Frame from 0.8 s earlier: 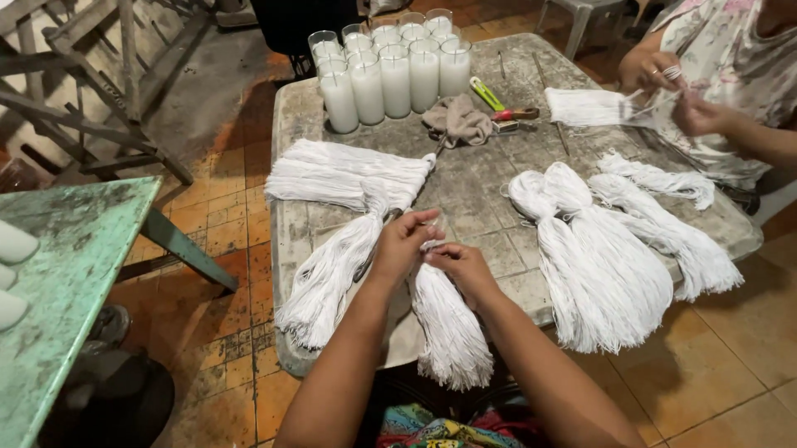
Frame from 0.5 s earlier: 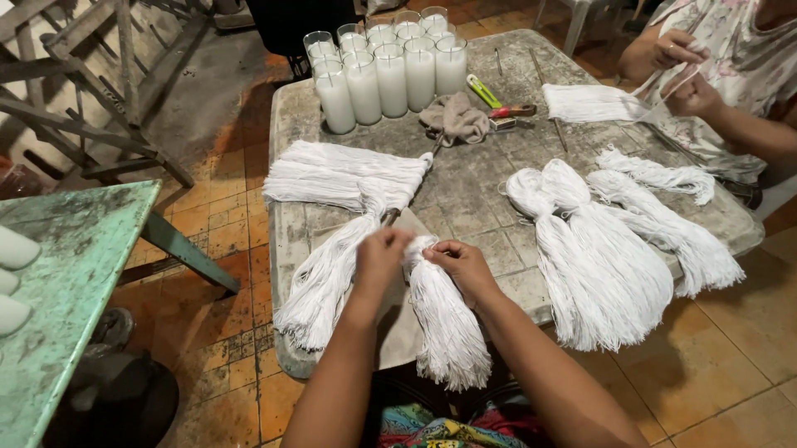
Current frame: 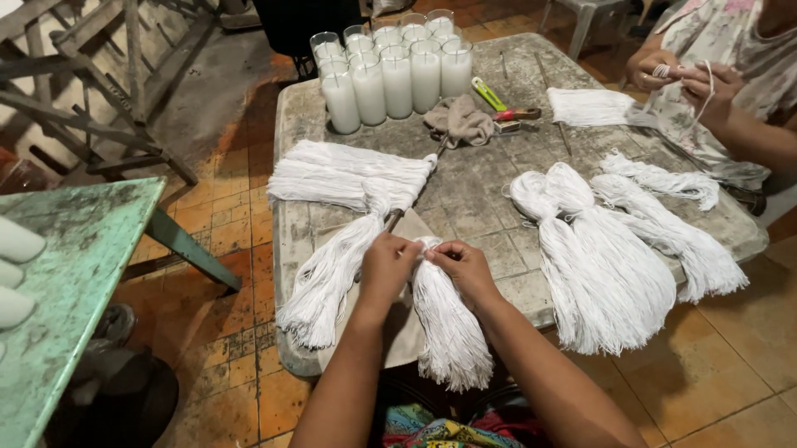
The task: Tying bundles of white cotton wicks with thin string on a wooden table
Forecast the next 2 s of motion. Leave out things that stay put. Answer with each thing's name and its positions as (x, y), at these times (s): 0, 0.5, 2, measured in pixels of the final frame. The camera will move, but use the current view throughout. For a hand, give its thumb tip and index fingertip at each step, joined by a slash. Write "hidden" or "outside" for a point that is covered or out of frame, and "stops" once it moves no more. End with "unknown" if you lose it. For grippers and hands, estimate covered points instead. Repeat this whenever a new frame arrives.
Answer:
left hand: (421, 247)/(415, 249) (423, 247)/(422, 243) (431, 259)/(431, 253)

